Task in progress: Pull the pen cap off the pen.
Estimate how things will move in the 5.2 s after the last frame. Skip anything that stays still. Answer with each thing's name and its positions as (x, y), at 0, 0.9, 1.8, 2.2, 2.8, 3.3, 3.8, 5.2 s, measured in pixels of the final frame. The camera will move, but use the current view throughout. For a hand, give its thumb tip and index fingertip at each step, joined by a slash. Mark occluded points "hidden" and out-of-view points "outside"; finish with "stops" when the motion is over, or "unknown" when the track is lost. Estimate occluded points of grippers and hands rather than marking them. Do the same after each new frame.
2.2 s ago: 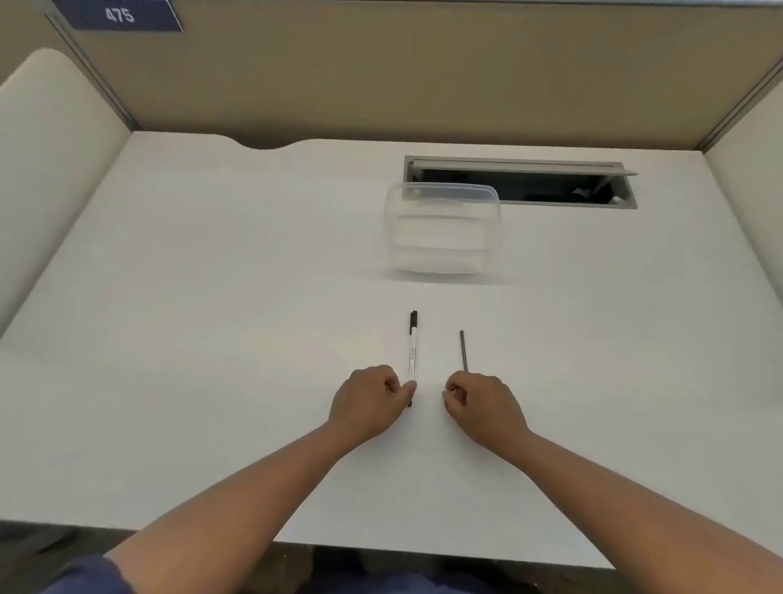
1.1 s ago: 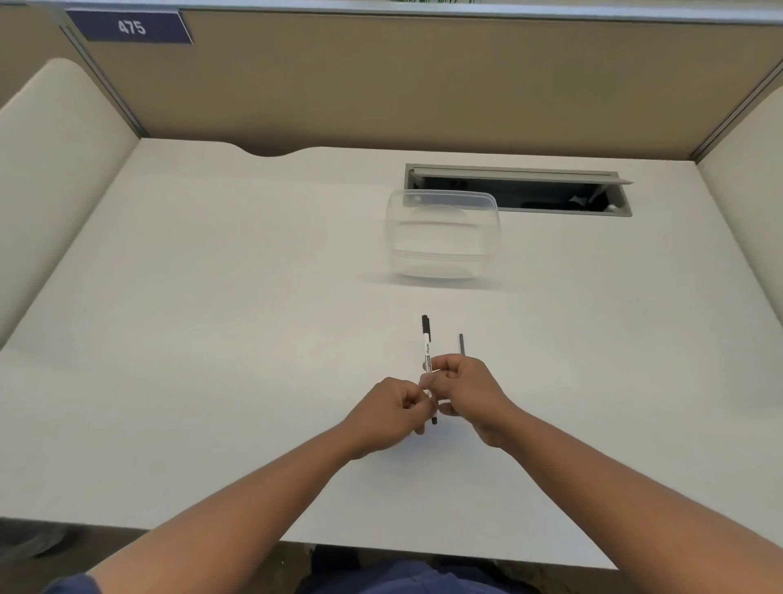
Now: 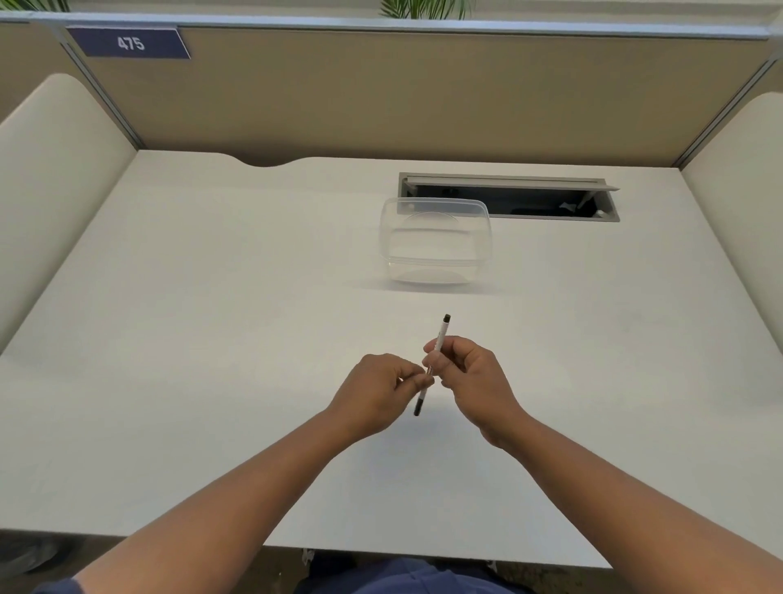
white pen with black end: (432, 365) (467, 378) (469, 388) (472, 392) (473, 392) (441, 367) (432, 359) (398, 356)
left hand: (427, 374)/(422, 399) (410, 372)/(408, 390) (418, 380)/(402, 391) (417, 383)/(398, 393) (417, 380)/(403, 390) (413, 357)/(423, 363) (437, 337)/(431, 340) (439, 363)/(444, 361)
right hand: (431, 354)/(424, 353) (422, 370)/(444, 390) (431, 379)/(439, 397) (440, 389)/(437, 400) (430, 379)/(438, 395) (430, 363)/(424, 376) (455, 329)/(445, 353) (453, 358)/(450, 363)

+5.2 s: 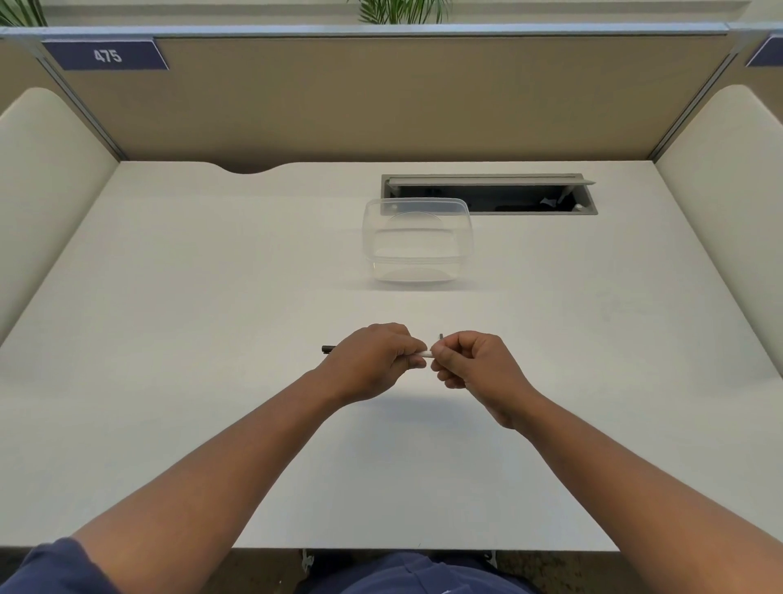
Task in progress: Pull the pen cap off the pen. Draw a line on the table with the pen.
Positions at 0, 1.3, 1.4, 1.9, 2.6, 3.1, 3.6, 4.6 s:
white pen with black end: (382, 352) (382, 353) (381, 353) (380, 354) (380, 358) (377, 356) (381, 360) (386, 367)
short black pen cap: hidden hidden hidden hidden hidden (445, 352) (476, 342) (472, 344)
left hand: (422, 356)/(427, 354) (420, 356)/(426, 354) (420, 357)/(425, 355) (419, 360)/(423, 359) (425, 359)/(431, 367) (420, 352)/(435, 345) (401, 343)/(417, 331) (392, 333)/(400, 324)
right hand: (435, 351)/(433, 356) (434, 360)/(434, 358) (432, 357)/(432, 359) (435, 363)/(434, 366) (445, 363)/(441, 371) (456, 355)/(453, 357) (481, 354)/(480, 356) (471, 356)/(480, 351)

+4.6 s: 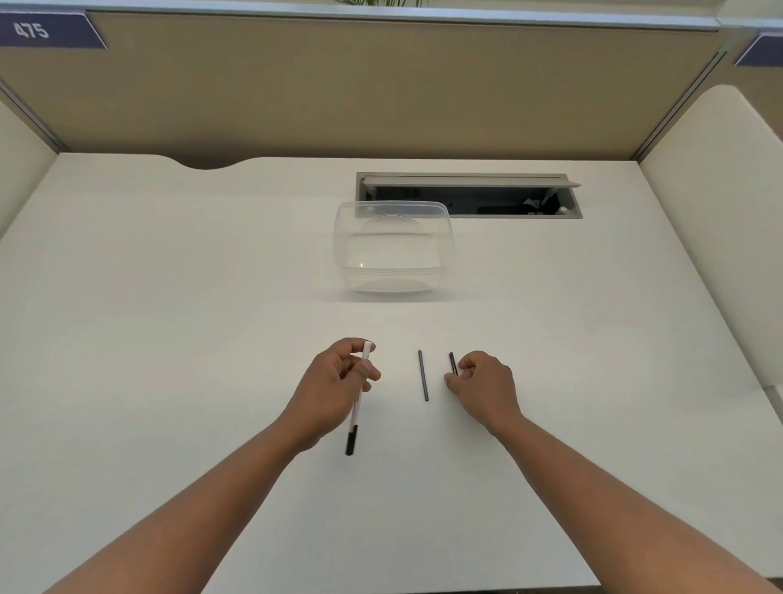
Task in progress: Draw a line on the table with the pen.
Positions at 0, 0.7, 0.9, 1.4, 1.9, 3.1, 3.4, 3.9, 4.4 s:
white pen with black end: (358, 398) (401, 366) (411, 360) (408, 346) (409, 353) (414, 343) (409, 360) (406, 355) (408, 354)
left hand: (365, 360)/(374, 350) (379, 361)/(382, 372) (387, 366)/(384, 375) (329, 434)/(349, 342) (327, 433)/(348, 342) (326, 433)/(349, 342) (327, 433)/(348, 341) (328, 433)/(348, 344) (405, 383)/(404, 365)
right hand: (452, 376)/(461, 371) (405, 375)/(404, 360) (404, 361)/(403, 358) (408, 347)/(405, 348) (409, 356)/(407, 360) (409, 346)/(408, 351) (408, 359)/(404, 366) (401, 351)/(405, 354) (398, 352)/(401, 352)

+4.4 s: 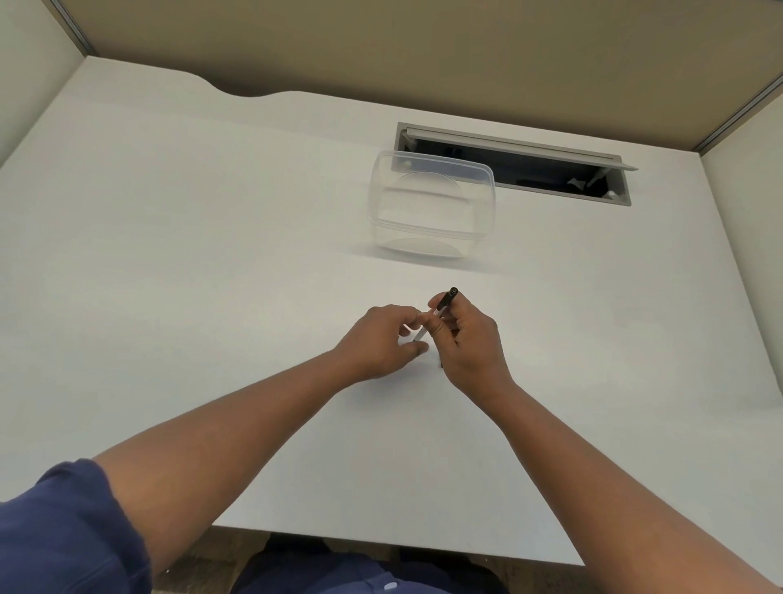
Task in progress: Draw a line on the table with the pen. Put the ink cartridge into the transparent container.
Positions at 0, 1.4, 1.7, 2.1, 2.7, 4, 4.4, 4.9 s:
white pen with black end: (434, 316) (385, 310) (375, 323) (362, 323) (358, 322) (362, 292) (362, 294) (358, 304)
dark ink cartridge: hidden hidden hidden (426, 352) (444, 306) (418, 222) stops
left hand: (425, 346)/(427, 328) (406, 332)/(382, 346) (375, 335)/(397, 322) (352, 331)/(383, 327) (353, 328)/(377, 319) (360, 306)/(388, 291) (360, 303)/(387, 290) (362, 311)/(386, 303)
right hand: (427, 312)/(430, 313) (423, 345)/(427, 358) (420, 349)/(419, 352) (431, 351)/(427, 353) (457, 305)/(449, 304) (440, 222)/(427, 227) (433, 203)/(426, 207) (446, 273)/(442, 273)

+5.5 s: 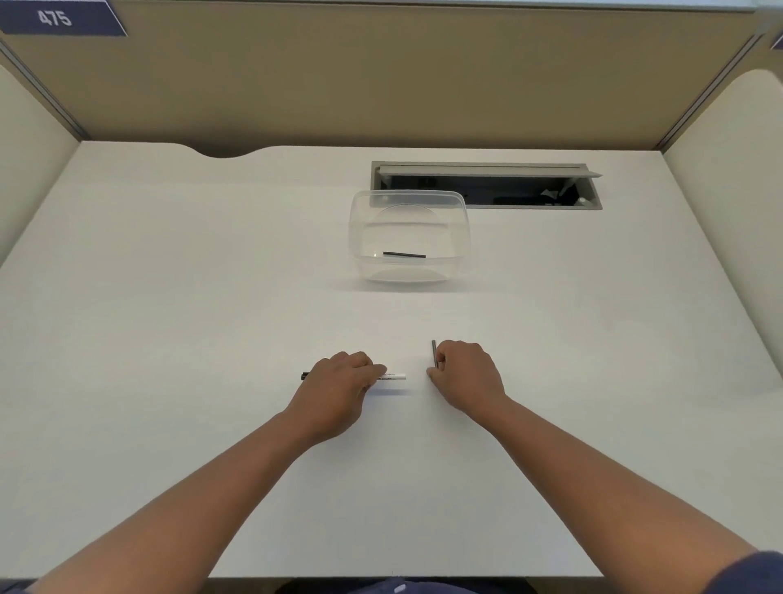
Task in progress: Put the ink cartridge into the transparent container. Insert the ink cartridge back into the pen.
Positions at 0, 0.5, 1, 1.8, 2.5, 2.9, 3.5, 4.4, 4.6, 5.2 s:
white pen with black end: (354, 376) (354, 390) (362, 389) (369, 394) (367, 388) (365, 388) (365, 392) (362, 385) stops
short black pen cap: (466, 354) (466, 354) (466, 354) (466, 354) (466, 354) (468, 358) (444, 353) (423, 361) (427, 365) (428, 372)
blue-grey ink cartridge: (434, 360) (432, 377) (441, 357) (427, 365) hidden hidden hidden hidden hidden hidden
left hand: (362, 376)/(382, 370) (363, 391)/(384, 386) (374, 383)/(391, 381) (382, 385)/(396, 384) (384, 374)/(392, 375) (382, 372)/(390, 375) (382, 375)/(391, 380) (376, 378)/(392, 373) (378, 380)/(394, 373) (398, 377)/(411, 376)
right hand: (443, 370)/(444, 373) (441, 392)/(436, 389) (436, 366)/(439, 364) (424, 374)/(420, 366) (466, 373)/(467, 362) (463, 369)/(477, 368) (454, 363)/(457, 366) (442, 363)/(432, 360) (443, 365)/(430, 364) (432, 378)/(423, 370)

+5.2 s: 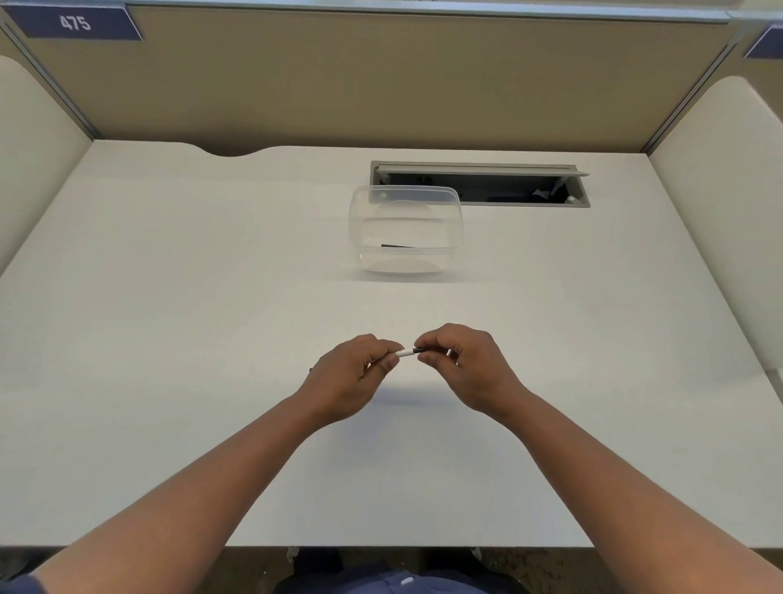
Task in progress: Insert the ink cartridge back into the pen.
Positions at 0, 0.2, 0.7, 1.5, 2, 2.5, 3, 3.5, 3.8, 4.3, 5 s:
white pen with black end: (363, 361) (365, 364) (364, 363) (365, 366) (368, 369) (370, 372) (367, 368) (369, 376) (370, 372) (374, 356) (377, 354)
left hand: (393, 353)/(406, 353) (393, 352)/(399, 363) (395, 352)/(399, 368) (396, 350)/(401, 376) (399, 354)/(402, 380) (402, 358)/(404, 380) (399, 357)/(399, 380) (401, 362)/(401, 389) (403, 355)/(403, 380) (407, 349)/(407, 372) (413, 357)/(411, 358)
right hand: (425, 355)/(417, 348) (424, 353)/(417, 346) (424, 354)/(436, 345) (421, 355)/(422, 345) (426, 357)/(424, 347) (431, 361)/(446, 353) (423, 360)/(417, 360) (425, 361)/(420, 358) (427, 354)/(423, 358) (430, 351)/(428, 356) (433, 359)/(432, 364)

